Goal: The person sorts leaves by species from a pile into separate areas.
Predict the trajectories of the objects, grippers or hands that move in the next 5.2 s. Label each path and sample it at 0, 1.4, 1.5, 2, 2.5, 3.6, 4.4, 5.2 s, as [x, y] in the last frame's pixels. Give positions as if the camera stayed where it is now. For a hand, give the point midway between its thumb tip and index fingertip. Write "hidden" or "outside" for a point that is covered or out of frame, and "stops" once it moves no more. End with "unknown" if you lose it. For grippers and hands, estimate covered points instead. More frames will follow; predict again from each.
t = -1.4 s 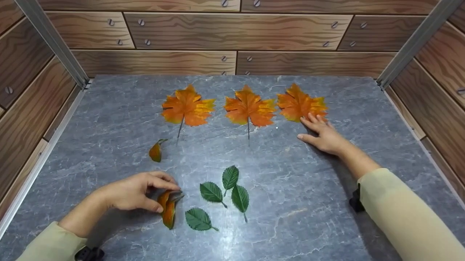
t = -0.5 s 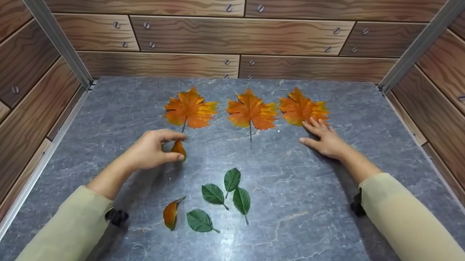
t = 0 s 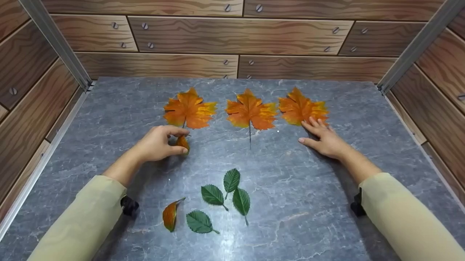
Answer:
small orange leaf: [170, 215] [170, 215] [170, 215] [170, 215] [170, 215] [171, 210] [184, 173] [202, 147]
left hand: [197, 145] [196, 147] [195, 146] [188, 140] [188, 186] [190, 209] [202, 175] [215, 148]

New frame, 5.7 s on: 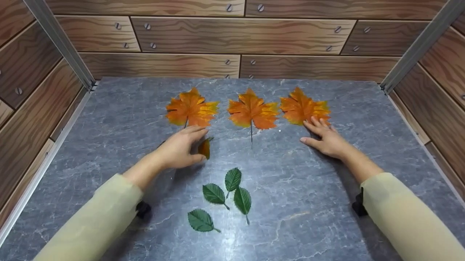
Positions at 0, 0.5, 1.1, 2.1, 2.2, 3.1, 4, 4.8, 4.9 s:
green leaf: [233, 179] [233, 179] [233, 179] [233, 179] [233, 179] [233, 179] [231, 179] [242, 167] [248, 160]
left hand: [215, 146] [215, 163] [219, 169] unknown

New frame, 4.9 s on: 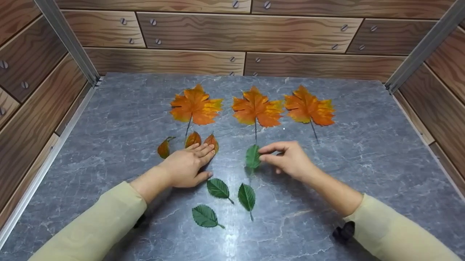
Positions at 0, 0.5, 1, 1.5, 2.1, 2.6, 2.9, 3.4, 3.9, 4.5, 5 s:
green leaf: [253, 157] [283, 143] [291, 142] [300, 146] stops
green leaf: [246, 196] [246, 196] [246, 196] [246, 196] [246, 196] [246, 196] [246, 196] [245, 197] [249, 192] [279, 155] [283, 150]
right hand: [265, 159] [293, 145] [302, 143] [311, 146] [318, 143] [285, 160] [263, 178] [251, 191] [253, 189] [286, 157] [290, 150]

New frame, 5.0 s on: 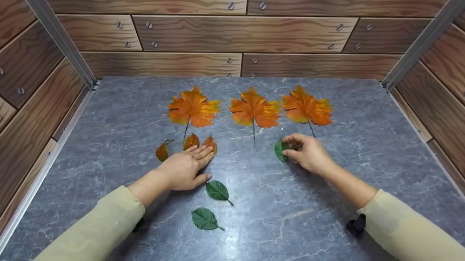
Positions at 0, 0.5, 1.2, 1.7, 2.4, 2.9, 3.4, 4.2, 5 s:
green leaf: [204, 218] [204, 218] [204, 218] [204, 218] [204, 218] [204, 218] [205, 218] [203, 217] [220, 169]
left hand: [220, 167] [220, 167] [220, 165] [221, 165] [212, 209] [212, 213] [212, 214] [207, 217] [232, 166]
right hand: [289, 150] [289, 163] [288, 174] [288, 174] unknown

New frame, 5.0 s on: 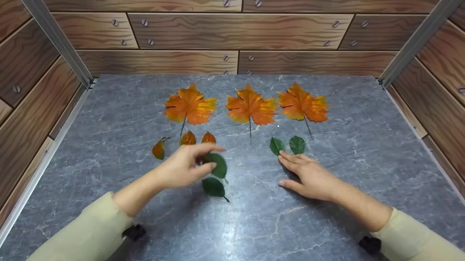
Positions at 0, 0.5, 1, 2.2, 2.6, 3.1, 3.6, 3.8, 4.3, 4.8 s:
green leaf: [216, 165] [244, 147] [259, 147] stops
left hand: [228, 163] [254, 144] [269, 140] [259, 139] [235, 162] [217, 181] [220, 190] [220, 190] [221, 190] [224, 187]

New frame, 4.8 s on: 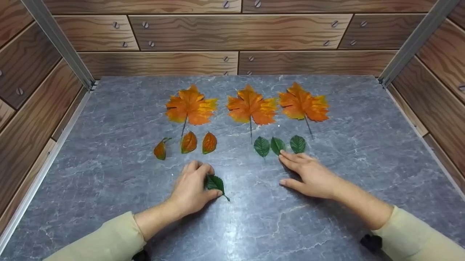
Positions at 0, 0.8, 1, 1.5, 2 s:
green leaf: [215, 184] [228, 178] [232, 178] [239, 155] hidden
left hand: [225, 187] [237, 180] [241, 178] [246, 159] unknown

